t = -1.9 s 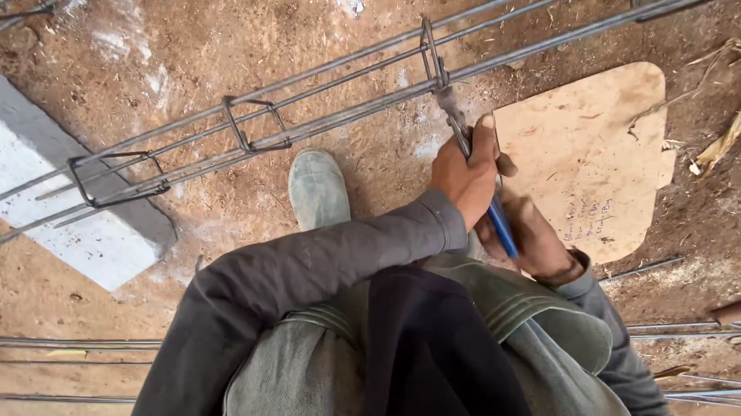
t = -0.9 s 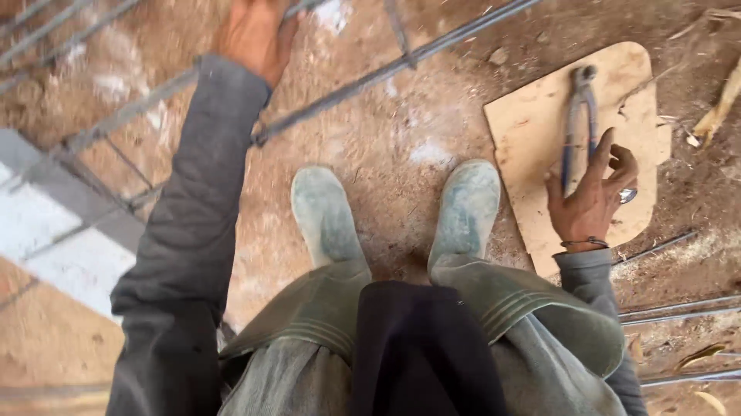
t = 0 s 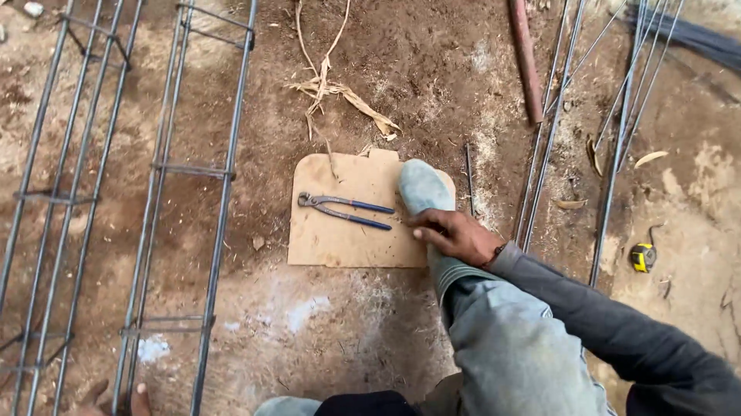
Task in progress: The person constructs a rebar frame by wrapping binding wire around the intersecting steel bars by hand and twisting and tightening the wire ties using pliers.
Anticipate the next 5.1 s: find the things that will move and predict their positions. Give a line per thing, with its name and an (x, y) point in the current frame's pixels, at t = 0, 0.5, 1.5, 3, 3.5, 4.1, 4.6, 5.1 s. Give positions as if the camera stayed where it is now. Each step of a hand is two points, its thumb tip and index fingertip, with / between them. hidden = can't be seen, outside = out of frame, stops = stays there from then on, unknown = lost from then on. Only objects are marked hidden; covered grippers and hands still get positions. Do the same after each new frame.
thin binding wire: hidden hidden hidden (278, 179) (261, 202) (214, 188) (189, 209) (189, 175)
left hand: (118, 370)/(100, 368) (235, 284)/(219, 281) (332, 140)/(335, 134) (18, 181)/(24, 159) outside/(32, 213) outside outside outside
right hand: (421, 235)/(413, 224) outside (393, 32)/(380, 45) (380, 170)/(377, 194) (382, 213)/(352, 217) (359, 183)/(362, 186) (350, 180)/(330, 182) (319, 169)/(307, 168)

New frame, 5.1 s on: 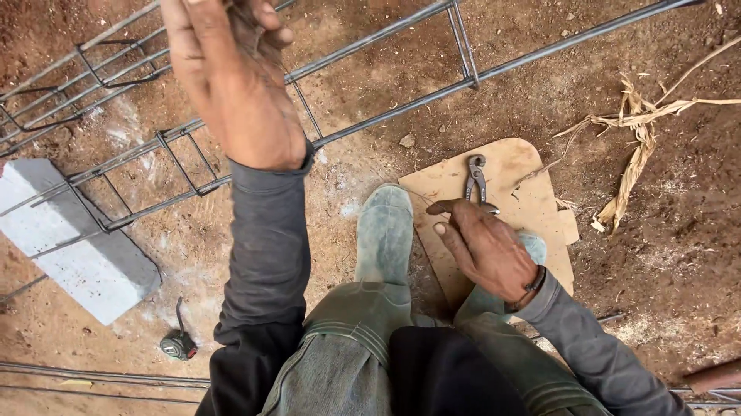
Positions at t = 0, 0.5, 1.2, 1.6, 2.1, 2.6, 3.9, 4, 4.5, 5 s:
thin binding wire: (347, 144) (447, 153) (405, 149) (401, 161) (451, 170) (395, 132) (224, 132) (183, 125) (144, 86) (296, 111)
left hand: (200, 13)/outside (433, 143)/(439, 116) (402, 147)/(401, 117) (374, 133)/(373, 121) (435, 147)/(435, 134) (315, 27)/(320, 2) (136, 97)/(158, 106) (90, 76)/(112, 86) (103, 83)/(110, 85) (259, 102)/(261, 85)
right hand: (447, 226)/(440, 211) (471, 181)/(465, 159) (443, 201)/(420, 155) (430, 213)/(419, 167) (472, 197)/(462, 181) (459, 213)/(455, 194) (535, 362)/(507, 394) (555, 190)/(522, 204) (510, 314)/(488, 318) (580, 315)/(555, 320)

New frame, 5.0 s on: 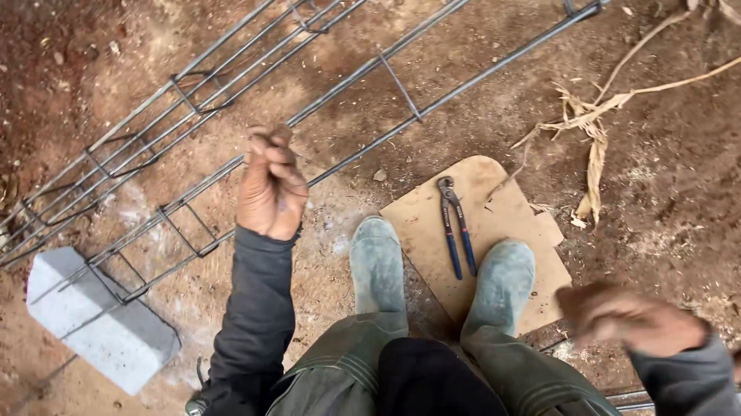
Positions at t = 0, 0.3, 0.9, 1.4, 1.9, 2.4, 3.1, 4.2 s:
long rebar cage: (399, 86) (399, 86) (405, 74) (388, 75) (395, 71) (389, 70) (394, 69) (408, 109)
thin binding wire: (289, 153) (430, 204) (425, 145) (406, 122) (408, 121) (407, 106) (421, 119) (442, 111)
left hand: (255, 148)/(256, 133) (429, 189)/(426, 192) (427, 118)/(406, 116) (409, 118)/(391, 120) (406, 115)/(400, 117) (410, 112)/(415, 101) (423, 96)/(418, 108) (429, 100)/(423, 106)
right hand: (587, 326)/(563, 333) (495, 257)/(484, 223) (447, 171)/(449, 171) (412, 127)/(413, 129) (414, 128)/(412, 134) (411, 98)/(418, 71) (424, 131)/(430, 123) (462, 107)/(468, 105)

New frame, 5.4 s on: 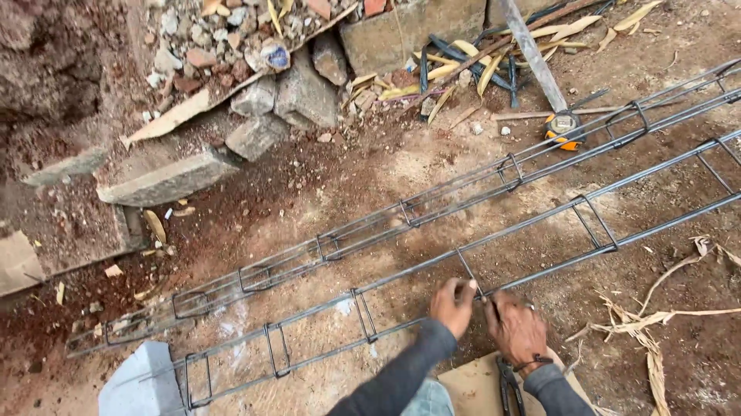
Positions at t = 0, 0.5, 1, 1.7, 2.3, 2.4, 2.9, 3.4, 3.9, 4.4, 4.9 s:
blue-handled pliers: (509, 391) (509, 391) (493, 382) (549, 351) (482, 297) (473, 294) (469, 294) (464, 298) (469, 299) (464, 300) (460, 285)
thin binding wire: (482, 298) (472, 303) (471, 311) (456, 332) (467, 315) (462, 313) (462, 312) (454, 286) (447, 269) (447, 269) hidden
left hand: (472, 285)/(465, 286) (466, 288)/(474, 301) (463, 288)/(472, 294) (445, 279)/(460, 276) (454, 284)/(457, 291) (453, 283)/(457, 288) (460, 288)/(463, 290) (454, 281)/(462, 293) (470, 272)/(483, 291) (474, 282)/(488, 304) (473, 277)/(479, 293)
right hand: (493, 307)/(496, 304) (491, 313)/(477, 325) (483, 413)/(508, 365) (548, 362)/(543, 345) (497, 329)/(484, 289) (492, 328)/(478, 288) (485, 321)/(478, 290) (477, 311)/(472, 321) (497, 319)/(492, 328) (494, 313)/(473, 331) (502, 308)/(482, 326)

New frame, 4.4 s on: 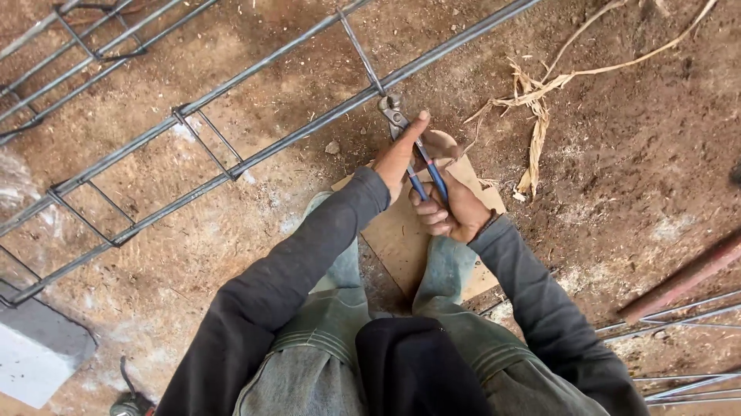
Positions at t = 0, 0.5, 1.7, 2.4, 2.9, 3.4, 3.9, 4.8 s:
blue-handled pliers: (413, 150) (406, 130) (443, 153) (465, 152) (477, 126) stops
long rebar cage: (361, 53) (361, 53) (361, 53) (361, 53) (342, 32) (334, 50) (317, 49) (348, 47)
thin binding wire: (384, 96) hidden (435, 188) (319, 86) (323, 58) (314, 19) (295, 17) (366, 101)
left hand: (423, 115)/(436, 142) (423, 107)/(426, 128) (452, 119)/(456, 117) (307, 63)/(308, 68) (319, 56)/(318, 50) (314, 28)/(309, 22) (288, 29)/(301, 42) (349, 98)/(364, 103)
right hand: (443, 153)/(416, 177) (454, 147)/(425, 168) (453, 181)/(421, 171) (460, 120)/(479, 89) outside outside outside (374, 85)/(378, 76)

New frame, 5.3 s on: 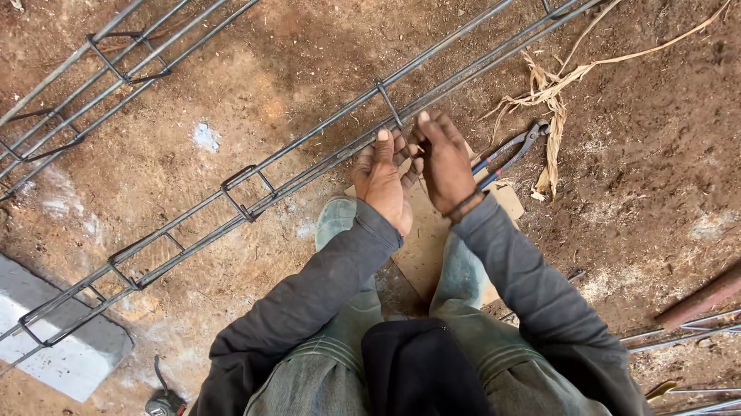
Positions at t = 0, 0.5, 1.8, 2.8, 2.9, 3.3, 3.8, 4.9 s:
blue-handled pliers: (506, 157) (506, 157) (506, 157) (514, 144) (515, 144) (558, 180) (481, 171) (473, 179)
long rebar cage: (389, 106) (389, 106) (389, 106) (389, 106) (389, 106) (389, 106) (389, 106) (399, 125)
thin binding wire: (410, 139) (402, 126) (394, 130) (453, 144) (450, 147) (440, 169) (427, 168) (436, 190)
dried plant fiber strip: (550, 92) (550, 92) (550, 92) (550, 92) (550, 92) (586, 97) (517, 114) (506, 140)
left hand: (384, 133)/(395, 136) (392, 125)/(401, 132) (379, 125)/(381, 134) (417, 135)/(419, 128) (415, 139)/(422, 126) (439, 137)/(440, 136) (408, 175)/(411, 196) (412, 100)/(403, 88)
right hand: (423, 121)/(420, 121) (402, 112)/(392, 100) (401, 141)/(411, 128) (467, 168)/(509, 151) (478, 167)/(513, 157) (545, 196)/(549, 175) (487, 207)/(474, 177) (487, 216)/(480, 178)

